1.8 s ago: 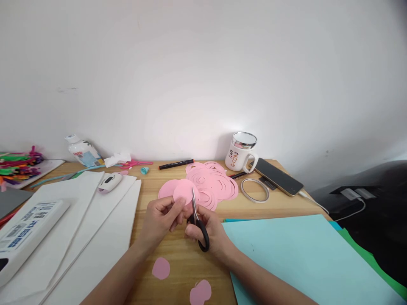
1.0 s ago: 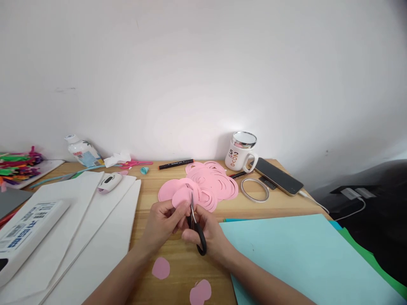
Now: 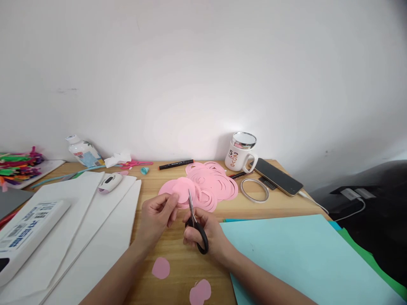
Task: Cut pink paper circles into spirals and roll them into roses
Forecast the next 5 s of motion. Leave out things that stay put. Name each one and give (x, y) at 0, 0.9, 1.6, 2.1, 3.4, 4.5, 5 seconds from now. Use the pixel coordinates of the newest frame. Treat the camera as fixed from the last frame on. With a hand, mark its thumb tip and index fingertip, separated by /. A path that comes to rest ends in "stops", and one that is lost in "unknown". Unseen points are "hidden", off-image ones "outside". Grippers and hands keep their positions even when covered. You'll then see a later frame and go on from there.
black-handled scissors: (194, 222) (195, 222) (193, 224) (194, 223) (193, 224) (195, 220) (223, 199)
pink paper spiral: (182, 192) (184, 194) (182, 194) (185, 196) (184, 197) (185, 196) (179, 208)
left hand: (179, 197)/(173, 218) (184, 200)/(175, 222) (184, 199)/(180, 217) (186, 202)/(183, 222) (184, 201)/(177, 221) (179, 197)/(178, 210) (172, 194)/(171, 197)
right hand: (181, 232)/(187, 224) (183, 234)/(187, 223) (180, 235)/(185, 225) (181, 236)/(186, 222) (180, 237)/(185, 222) (183, 226)/(188, 224) (213, 193)/(215, 196)

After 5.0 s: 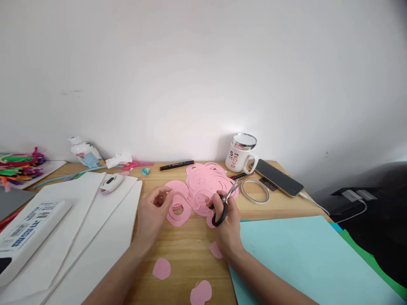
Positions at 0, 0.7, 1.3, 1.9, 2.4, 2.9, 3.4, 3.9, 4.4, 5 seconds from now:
black-handled scissors: (224, 200) (220, 201) (210, 208) (224, 197) (225, 197) (233, 196) (232, 198) (195, 219) (217, 200) (195, 222)
pink paper spiral: (180, 208) (186, 208) (186, 199) (204, 186) (208, 194) (218, 189) (214, 190) stops
large pink paper circle: (176, 187) (176, 187) (176, 187) (176, 187) (176, 187) (176, 187) (174, 193) (168, 183) (188, 198) (171, 190)
small pink paper disc: (210, 222) (210, 222) (210, 222) (210, 222) (210, 222) (210, 222) (210, 222) (201, 253) (198, 270) (198, 270)
left hand: (173, 195)/(172, 198) (180, 197)/(183, 199) (176, 195)/(179, 192) (182, 199)/(183, 190) (172, 206)/(176, 194) (171, 206)/(178, 204) (165, 199)/(173, 191) (165, 187)/(161, 188) (189, 206)/(188, 208) (181, 196)/(181, 209)
right hand: (214, 194)/(216, 197) (210, 194)/(213, 194) (193, 209)/(200, 200) (210, 194)/(217, 188) (215, 191)/(220, 186) (222, 188)/(230, 180) (223, 189)/(230, 179) (187, 227)/(190, 231) (200, 202)/(204, 196) (183, 241)/(183, 222)

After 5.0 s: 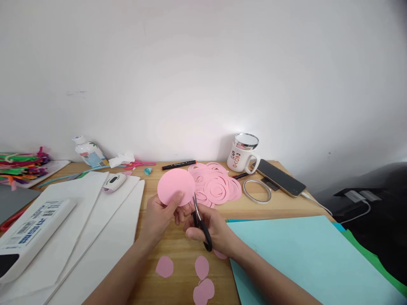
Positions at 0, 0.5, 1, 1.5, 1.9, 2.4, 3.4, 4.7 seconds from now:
large pink paper circle: (176, 187) (180, 193) (179, 191) (185, 194) stops
left hand: (184, 195)/(184, 207) (191, 203)/(184, 218) (189, 202)/(182, 216) (193, 204)/(185, 221) (192, 204)/(184, 219) (191, 203)/(182, 219) (193, 205)/(181, 221) (193, 207)/(182, 218)
right hand: (186, 238)/(186, 221) (191, 233)/(192, 220) (188, 233)/(196, 224) (188, 233)/(192, 221) (189, 227)/(193, 221) stops

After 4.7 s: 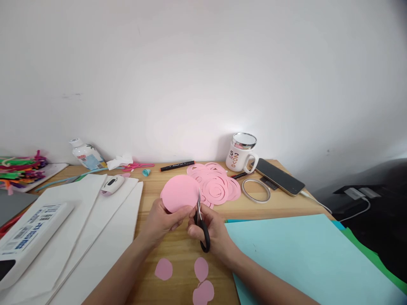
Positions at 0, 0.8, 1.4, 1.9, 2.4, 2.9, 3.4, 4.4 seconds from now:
right hand: (187, 229)/(194, 222) (185, 230)/(194, 223) (188, 224)/(193, 215) (187, 225)/(194, 218) (185, 231)/(192, 215) (182, 224)/(192, 214) (185, 223)/(191, 213) (182, 233)/(191, 219)

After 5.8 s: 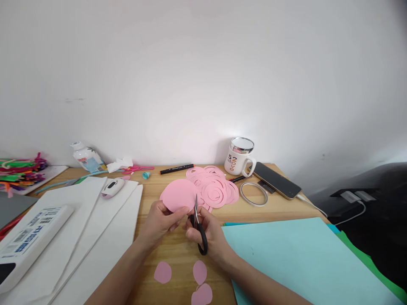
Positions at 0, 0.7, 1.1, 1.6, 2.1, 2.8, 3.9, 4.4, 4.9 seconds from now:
left hand: (189, 208)/(182, 221) (188, 207)/(176, 220) (188, 206)/(178, 218) (188, 207)/(183, 217) (187, 206)/(177, 217) (188, 206)/(182, 221) (189, 208)/(180, 221) (188, 207)/(181, 218) (186, 204)/(181, 213)
right hand: (185, 232)/(191, 219) (186, 232)/(191, 222) (181, 234)/(190, 223) (185, 232)/(192, 218) (186, 230)/(192, 219) (184, 235)/(190, 224) (185, 227)/(192, 210) (185, 228)/(193, 211) (185, 229)/(190, 213)

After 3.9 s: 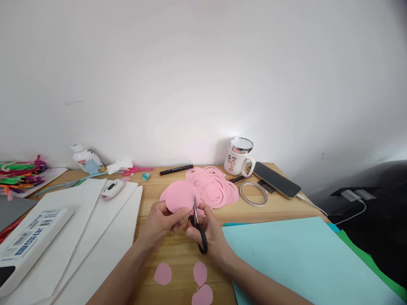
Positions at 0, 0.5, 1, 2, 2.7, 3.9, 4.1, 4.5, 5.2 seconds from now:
left hand: (188, 209)/(179, 222) (188, 208)/(181, 219) (186, 204)/(180, 214) (187, 207)/(181, 216) (185, 202)/(179, 211) (187, 206)/(180, 215) (185, 205)/(178, 215) (183, 200)/(179, 210) (190, 213)/(179, 225)

